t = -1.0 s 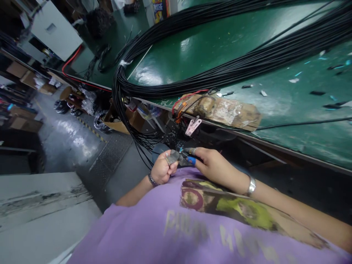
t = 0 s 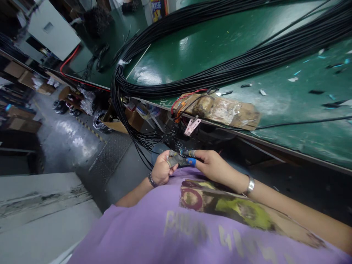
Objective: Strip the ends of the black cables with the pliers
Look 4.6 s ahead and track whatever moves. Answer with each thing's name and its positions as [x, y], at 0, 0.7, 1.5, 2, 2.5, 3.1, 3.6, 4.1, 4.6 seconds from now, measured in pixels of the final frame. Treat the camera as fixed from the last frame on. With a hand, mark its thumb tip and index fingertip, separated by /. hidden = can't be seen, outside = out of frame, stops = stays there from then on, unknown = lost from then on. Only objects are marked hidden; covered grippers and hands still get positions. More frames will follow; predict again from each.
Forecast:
small black-handled pliers: [191, 157] [190, 161] [191, 159] [190, 158] [191, 159] [191, 159] [192, 156] [194, 162] [198, 153]
right hand: [187, 159]/[185, 164] [184, 163]/[184, 168] [185, 160]/[181, 163] [185, 160]/[181, 163] [185, 160]/[185, 166] [184, 163]/[186, 164] [181, 159]/[191, 162] [185, 156]/[191, 160] [189, 155]/[190, 155]

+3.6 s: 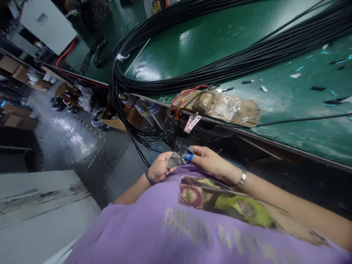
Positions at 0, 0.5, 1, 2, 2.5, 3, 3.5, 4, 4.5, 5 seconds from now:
small black-handled pliers: [191, 153] [193, 159] [197, 150] [198, 152] [197, 157] [201, 155] [203, 151] [197, 154] [206, 151] [200, 149]
left hand: [183, 159]/[177, 162] [183, 158]/[179, 161] [184, 156]/[177, 160] [188, 158]/[180, 161] [185, 158]/[177, 162] [186, 157]/[177, 162] [194, 160]/[189, 166] [187, 159]/[182, 166] [186, 159]/[186, 166] [191, 160]/[183, 159]
right hand: [180, 156]/[190, 159] [184, 154]/[190, 157] [188, 152]/[189, 152] [190, 156]/[196, 157] [193, 159]/[201, 160] [194, 149]/[202, 154] [191, 155]/[198, 158] [188, 159]/[192, 161] [195, 140]/[204, 148] [186, 156]/[192, 155]

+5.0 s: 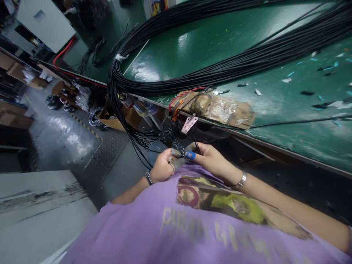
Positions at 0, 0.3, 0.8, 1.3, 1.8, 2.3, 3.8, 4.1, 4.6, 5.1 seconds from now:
small black-handled pliers: [196, 150] [196, 150] [193, 152] [193, 153] [192, 157] [192, 162] [193, 152] [194, 153] [196, 153] [197, 150]
left hand: [188, 161]/[180, 159] [182, 155]/[179, 160] [179, 160]/[175, 159] [180, 162]/[176, 162] [181, 161]/[176, 161] [179, 159]/[174, 158] [185, 157]/[177, 161] stops
right hand: [183, 156]/[189, 156] [182, 155]/[188, 156] [180, 156]/[186, 157] [183, 155]/[191, 160] [183, 159]/[190, 163] [192, 165]/[188, 167] [184, 150]/[190, 155] [184, 152]/[189, 156] [185, 152]/[189, 156] [191, 149]/[190, 151]

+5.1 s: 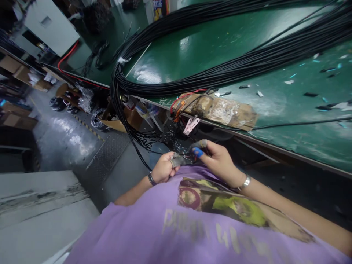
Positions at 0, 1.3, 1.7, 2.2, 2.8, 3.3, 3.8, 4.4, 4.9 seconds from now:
small black-handled pliers: [199, 152] [197, 159] [200, 151] [199, 149] [195, 153] [200, 149] stops
right hand: [193, 151]/[192, 153] [198, 162]/[187, 158] [192, 151]/[192, 147] [189, 152]/[188, 149] [185, 156]/[187, 153] [187, 154]/[190, 147] [186, 154]/[190, 147] [188, 155]/[188, 147] [189, 150]/[188, 148]

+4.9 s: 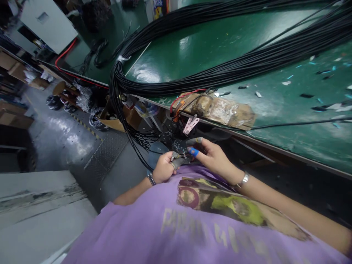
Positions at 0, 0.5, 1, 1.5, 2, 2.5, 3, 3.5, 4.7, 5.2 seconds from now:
small black-handled pliers: [197, 150] [194, 151] [195, 151] [191, 157] [190, 154] [189, 154] [194, 150] [184, 165] [197, 132] [196, 136]
single black cable: [181, 156] [182, 155] [180, 157] [180, 160] [180, 159] [177, 158] [172, 159] [170, 160] [179, 137] [180, 140]
left hand: [187, 158]/[178, 162] [178, 159]/[178, 158] [183, 163]/[177, 164] [183, 168]/[178, 168] [183, 170]/[177, 168] [183, 166]/[174, 168] [170, 159]/[167, 162] [170, 164]/[168, 165] [179, 137]/[176, 139] [180, 141]/[177, 143]
right hand: [188, 150]/[187, 148] [183, 153]/[191, 156] [184, 156]/[187, 155] [187, 164]/[187, 160] [180, 159]/[184, 156] [177, 159]/[182, 156] [184, 153]/[184, 150] [192, 164]/[175, 166] [193, 117]/[190, 131] [195, 117]/[189, 133]

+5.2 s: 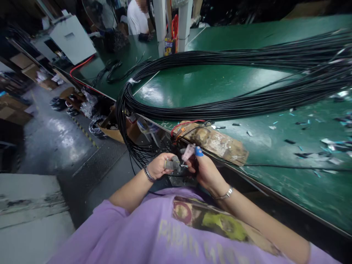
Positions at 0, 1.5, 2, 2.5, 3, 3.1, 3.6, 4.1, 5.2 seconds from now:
small black-handled pliers: [194, 163] [196, 162] [196, 161] [195, 163] [193, 167] [192, 169] [197, 163] [194, 160] [199, 175]
left hand: [179, 166]/[175, 166] [177, 160]/[174, 163] [178, 163]/[174, 165] [180, 162]/[175, 163] [186, 175]/[175, 173] [187, 177]/[177, 175] [179, 168]/[174, 169] [180, 164]/[174, 164] [181, 171]/[181, 173]
right hand: [195, 146]/[188, 158] [192, 148]/[192, 157] [189, 149]/[192, 157] [192, 148]/[191, 158] [182, 172]/[186, 173] [181, 175]/[186, 175] [197, 146]/[188, 160] [192, 147]/[188, 155] [192, 165]/[191, 171]

